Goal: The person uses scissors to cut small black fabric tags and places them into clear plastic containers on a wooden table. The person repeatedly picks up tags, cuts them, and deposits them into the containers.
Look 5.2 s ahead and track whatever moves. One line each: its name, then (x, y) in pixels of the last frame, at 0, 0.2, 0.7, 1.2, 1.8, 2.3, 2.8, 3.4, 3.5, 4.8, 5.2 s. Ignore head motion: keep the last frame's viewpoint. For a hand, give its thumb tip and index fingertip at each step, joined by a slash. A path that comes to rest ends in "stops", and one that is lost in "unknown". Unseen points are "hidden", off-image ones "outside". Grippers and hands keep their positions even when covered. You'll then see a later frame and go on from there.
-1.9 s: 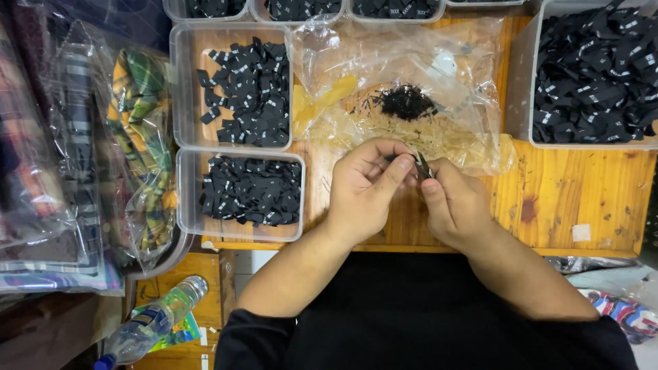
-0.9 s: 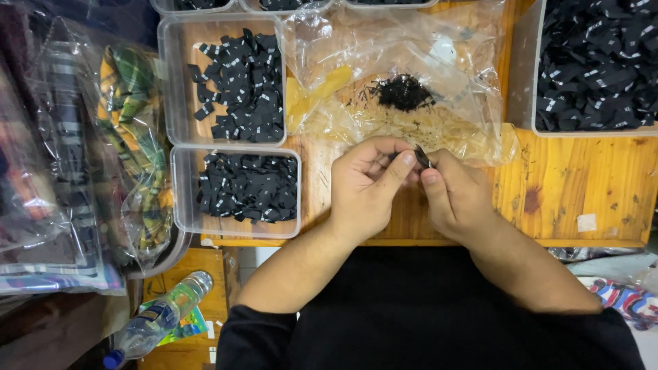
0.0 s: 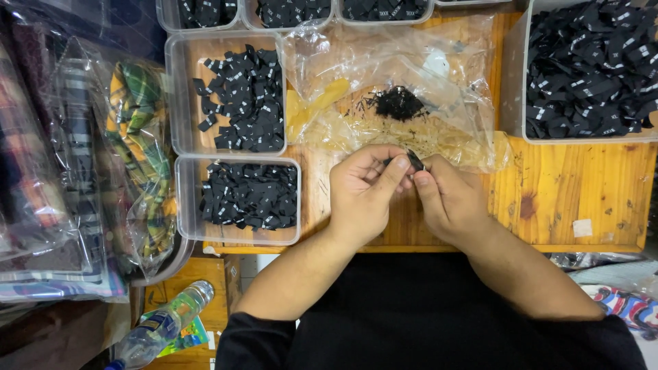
small black thread snips: (417, 164) (417, 163) (416, 159) (424, 156) (416, 165) (417, 165) (418, 165) (418, 164) (418, 164) (525, 170) outside
black fabric size tag: (404, 156) (404, 155) (404, 151) (400, 148) (401, 153) (403, 155) (404, 154) (405, 155) (405, 155) (462, 164) hidden
left hand: (405, 159)/(407, 154) (403, 157)/(406, 154) (401, 151)/(403, 147) (399, 150)/(402, 142) (397, 154)/(403, 150) (402, 157)/(406, 152) (403, 156)/(405, 151) (406, 159)/(407, 154) stops
right hand: (425, 171)/(412, 181) (423, 170)/(412, 181) (427, 163)/(417, 184) (435, 161)/(421, 187) (423, 171)/(412, 181) (423, 169)/(413, 179) (425, 168)/(414, 181) (427, 166)/(415, 180) (427, 166)/(415, 180) (487, 160)/(491, 159) outside

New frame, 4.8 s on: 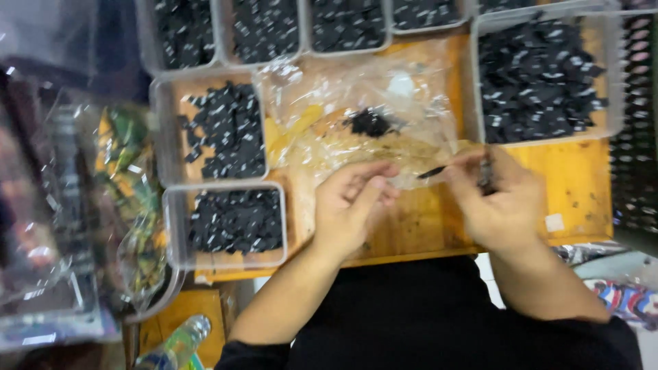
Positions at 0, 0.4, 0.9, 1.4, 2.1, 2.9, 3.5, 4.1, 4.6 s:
small black thread snips: (486, 173) outside outside (557, 17) (569, 17) (469, 133) (449, 149) (437, 168) (419, 174)
black fabric size tag: hidden hidden hidden hidden hidden (427, 137) (411, 153) (399, 173) (384, 168)
black fabric size tag: hidden hidden hidden hidden hidden (420, 147) (404, 163) (367, 166) (354, 178)
left hand: (382, 180)/(386, 166) (376, 178)/(382, 166) (379, 171)/(392, 153) (427, 156)/(432, 134) (412, 162)/(418, 144) (410, 157)/(412, 125) (395, 157)/(398, 142) (366, 165)/(373, 147) (383, 162)/(379, 152)
right hand: (452, 167)/(456, 166) outside outside (547, 17)/(556, 8) (542, 24)/(545, 39) (436, 145)/(439, 140) (422, 160)/(422, 156) (411, 174)/(412, 170) (396, 173)/(393, 162)

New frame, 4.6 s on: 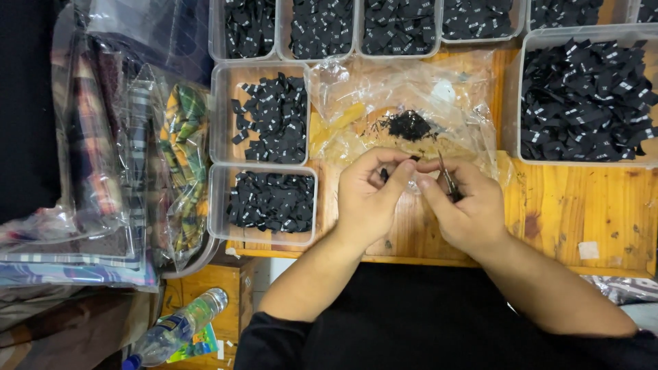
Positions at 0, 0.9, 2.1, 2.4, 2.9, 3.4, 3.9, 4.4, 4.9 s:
small black thread snips: (448, 180) (426, 175) (429, 177) (430, 178) (429, 177) (429, 179) (428, 179) (431, 180) (433, 170)
left hand: (414, 163)/(412, 153) (407, 157)/(414, 159) (414, 161)/(417, 166) (414, 163)/(417, 167) (415, 163)/(416, 168) (414, 166)/(417, 171) (414, 166)/(418, 173) (418, 170)/(420, 176) (415, 165)/(418, 170)
right hand: (426, 176)/(424, 165) (430, 178)/(427, 187) (432, 181)/(430, 191) (432, 181)/(432, 192) (431, 177)/(431, 190) (433, 180)/(431, 190) (433, 181)/(432, 192) (433, 183)/(433, 192) (438, 172)/(436, 188)

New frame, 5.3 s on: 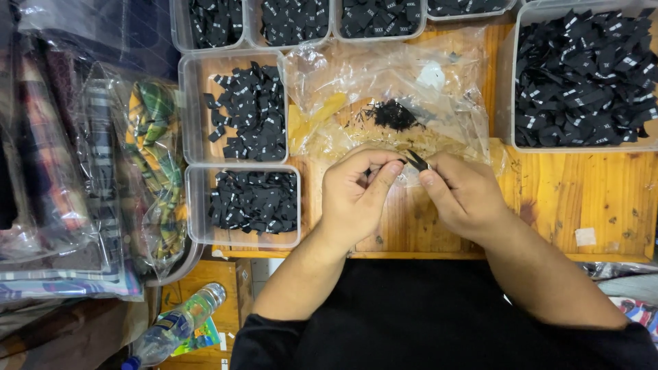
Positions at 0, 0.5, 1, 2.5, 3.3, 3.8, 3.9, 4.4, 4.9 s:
small black thread snips: (423, 165) (419, 170) (419, 171) (451, 163) (450, 160) (451, 160) (451, 160) (462, 159) outside
black fabric size tag: (402, 161) (399, 164) (400, 165) (409, 164) (406, 165) (409, 166) (410, 167) (419, 164) hidden
left hand: (402, 160)/(404, 162) (401, 162)/(404, 163) (404, 163)/(404, 165) (402, 166)/(400, 147) (403, 162)/(403, 149) (408, 167)/(403, 156) (408, 170)/(403, 159) (372, 157)/(389, 135) (379, 156)/(386, 142)
right hand: (429, 169)/(425, 182) (423, 175)/(422, 183) (422, 176)/(422, 183) (421, 172)/(422, 167) (424, 171)/(421, 164) (424, 171)/(422, 164) (424, 169)/(423, 165) (431, 165)/(431, 163) (610, 37)/(609, 46)

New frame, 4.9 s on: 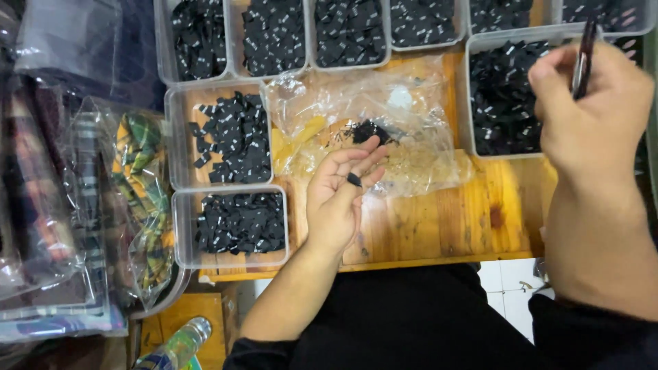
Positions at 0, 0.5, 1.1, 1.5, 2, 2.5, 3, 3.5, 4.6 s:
small black thread snips: (584, 60) (637, 13) (638, 25) (650, 24) (447, 172) (396, 167) (412, 160) (419, 165) (395, 176)
black fabric size tag: (354, 180) (370, 167) (375, 173) (379, 171) (373, 168) (372, 179) (387, 185) (374, 170) (362, 166)
left hand: (359, 170)/(365, 158) (370, 174)/(371, 159) (370, 177)/(381, 158) (377, 175)/(385, 152) (354, 178)/(361, 132) (356, 195)/(363, 147) (374, 185)/(386, 174) (374, 180)/(368, 168) (359, 170)/(357, 160)
right hand: (540, 62)/(540, 70) (598, 17)/(598, 27) (610, 26)/(604, 27) (627, 23)/(616, 11) (421, 177)/(420, 155) (372, 170)/(376, 164) (391, 168)/(385, 172) (396, 171)/(388, 164) (386, 182)/(382, 180)

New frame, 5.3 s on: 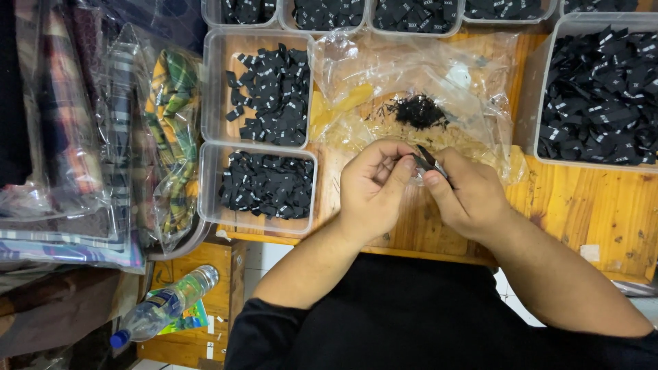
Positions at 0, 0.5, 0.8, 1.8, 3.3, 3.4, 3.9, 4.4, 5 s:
right hand: (432, 169)/(430, 174) (429, 172)/(429, 178) (431, 172)/(429, 179) (431, 169)/(431, 179) (430, 170)/(430, 179) (431, 169)/(431, 179) (437, 157)/(435, 178) (432, 166)/(434, 179) (435, 161)/(434, 178)

